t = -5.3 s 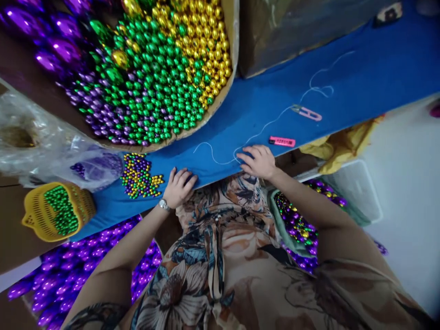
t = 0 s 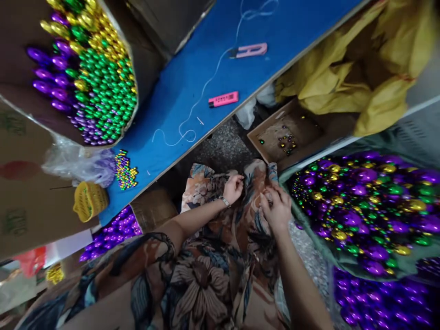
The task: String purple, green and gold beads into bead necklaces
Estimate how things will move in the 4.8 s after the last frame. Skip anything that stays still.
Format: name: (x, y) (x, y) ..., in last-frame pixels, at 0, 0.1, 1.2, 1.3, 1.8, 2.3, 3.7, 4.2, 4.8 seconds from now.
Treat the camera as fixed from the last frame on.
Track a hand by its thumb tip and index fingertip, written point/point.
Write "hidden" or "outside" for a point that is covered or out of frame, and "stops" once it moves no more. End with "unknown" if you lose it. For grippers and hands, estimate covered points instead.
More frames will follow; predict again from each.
long white thread: (205, 89) (205, 89) (205, 89) (205, 89) (205, 89) (206, 107) (210, 114) stops
thin beading needle: hidden hidden hidden hidden hidden (101, 140) (121, 139) (124, 151) (124, 147)
left hand: (240, 183)/(243, 179) (238, 184)/(241, 179) (131, 167)/(134, 159) (128, 166)/(131, 159) (123, 147)/(125, 142) (105, 146)/(103, 140) (119, 142)/(127, 138) (121, 154)/(130, 150) (123, 152)/(129, 147)
right hand: (262, 196)/(266, 189) (261, 195)/(265, 189) (186, 179)/(186, 179) (183, 179)/(182, 179) (146, 160)/(149, 163) (146, 133)/(150, 132) (153, 139)/(157, 137) (152, 139)/(157, 138) (149, 138)/(155, 138)

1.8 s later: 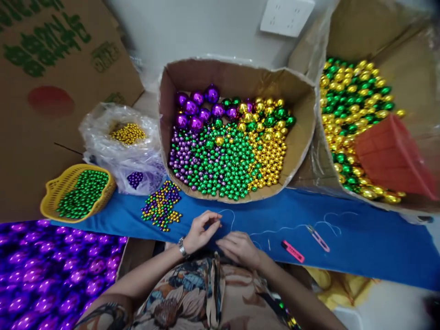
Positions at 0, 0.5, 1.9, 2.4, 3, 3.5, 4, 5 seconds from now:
thin beading needle: hidden (212, 207) (221, 213) (212, 222) (213, 215) (215, 217) (198, 211) (215, 222)
left hand: (219, 223)/(222, 218) (211, 216)/(213, 207) (222, 220)/(224, 214) (212, 228)/(214, 221) (212, 223)/(215, 216) (215, 223)/(217, 217) (207, 215)/(205, 211) (217, 230)/(217, 224)
right hand: (223, 246)/(218, 243) (231, 212)/(229, 206) (225, 211)/(224, 206) (224, 210)/(224, 207) (225, 211)/(224, 208) (227, 218)/(225, 218) (221, 229)/(217, 227) (223, 232)/(219, 229)

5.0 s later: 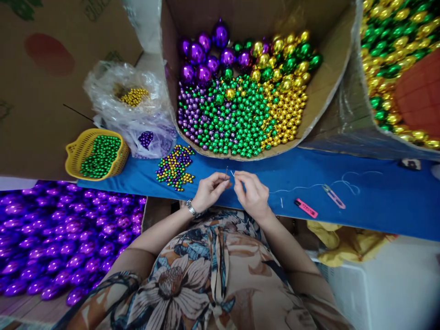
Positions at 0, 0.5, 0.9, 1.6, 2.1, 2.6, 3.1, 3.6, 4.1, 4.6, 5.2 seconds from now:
long white thread: (283, 191) (282, 190) (282, 191) (283, 191) (283, 191) (284, 191) (284, 191) (284, 192) (285, 192) (286, 193) (286, 167)
left hand: (229, 183)/(229, 179) (229, 185)/(230, 181) (227, 184)/(228, 181) (230, 187)/(230, 183) (230, 187)/(230, 184) (230, 188)/(230, 184) (231, 188)/(230, 185) (231, 188)/(231, 185) (230, 188)/(232, 184) (226, 187)/(230, 183) (216, 183)/(221, 178)
right hand: (237, 182)/(232, 179) (235, 182)/(231, 179) (236, 180)/(233, 178) (236, 179)/(236, 178) (235, 179)/(235, 179) (235, 180)/(235, 180) (235, 181)/(235, 180) (236, 181)/(235, 180) (234, 181)/(234, 176) (234, 179)/(232, 181) (315, 153)/(312, 157)

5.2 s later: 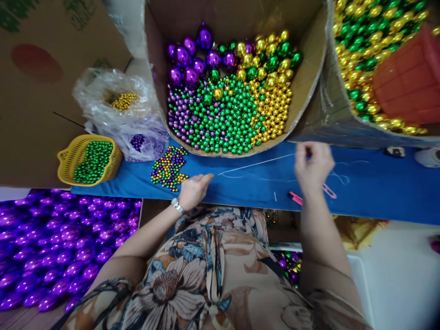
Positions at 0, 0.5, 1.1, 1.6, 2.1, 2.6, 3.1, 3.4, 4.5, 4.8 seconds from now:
long white thread: (275, 160) (263, 169) (251, 165) stops
thin beading needle: (214, 175) (214, 188) (197, 180) (198, 169) (199, 172) (197, 172) (197, 173) (195, 170) (193, 164) (194, 164)
left hand: (209, 181)/(214, 177) (216, 194)/(216, 194) (190, 186)/(184, 167) (194, 167)/(190, 150) (184, 183)/(182, 166) (186, 185)/(186, 172) (192, 179)/(191, 170) (190, 175)/(188, 166) (189, 170)/(189, 164) (185, 167)/(186, 160)
right hand: (301, 146)/(299, 149) (221, 194)/(216, 189) (207, 186)/(205, 182) (206, 177)/(203, 173) (206, 179)/(201, 173) (205, 180)/(201, 175) (203, 179)/(199, 173) (202, 177)/(196, 169) (199, 172)/(195, 163) (199, 171)/(196, 163)

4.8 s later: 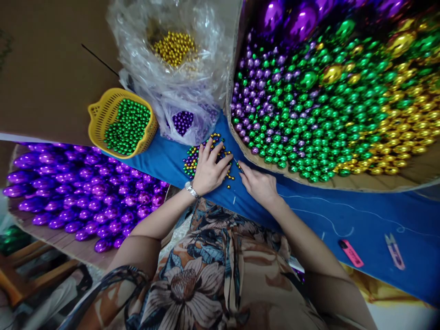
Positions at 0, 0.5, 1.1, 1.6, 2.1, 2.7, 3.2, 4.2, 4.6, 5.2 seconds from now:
thin beading needle: (236, 162) (235, 162) (236, 166) (238, 181) (237, 183) (236, 173) (233, 168) (233, 166) (234, 176) (235, 171)
left hand: (228, 166)/(231, 156) (226, 166)/(229, 157) (221, 167)/(225, 161) (226, 183)/(231, 176) (228, 185)/(233, 179) (224, 176)/(228, 169) (225, 171)/(229, 164) (225, 170)/(230, 165) (222, 171)/(227, 166) (223, 175)/(229, 169)
right hand: (242, 174)/(239, 161) (240, 174)/(237, 162) (244, 179)/(239, 168) (247, 194)/(242, 184) (243, 195)/(239, 184) (242, 185)/(238, 173) (239, 181)/(236, 169) (236, 179)/(235, 165) (238, 188)/(236, 175) (240, 186)/(238, 173)

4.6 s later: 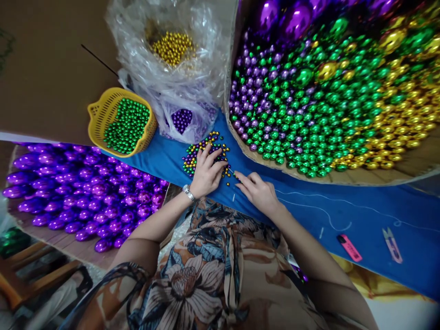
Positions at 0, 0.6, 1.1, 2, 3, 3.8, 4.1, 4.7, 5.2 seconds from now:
thin beading needle: (233, 173) (234, 169) (233, 169) (229, 167) (231, 172) (229, 174) (227, 173) stops
left hand: (221, 169)/(227, 164) (222, 172)/(228, 166) (222, 172)/(227, 166) (223, 172)/(228, 167) (220, 175)/(226, 169) (212, 173)/(216, 168) (213, 175)/(216, 169) stops
right hand: (238, 185)/(235, 173) (240, 183)/(238, 171) (239, 183)/(237, 171) (234, 180)/(231, 167) (239, 186)/(234, 175) (237, 186)/(232, 176) (236, 186)/(232, 175) (233, 186)/(228, 176) (230, 184)/(226, 173)

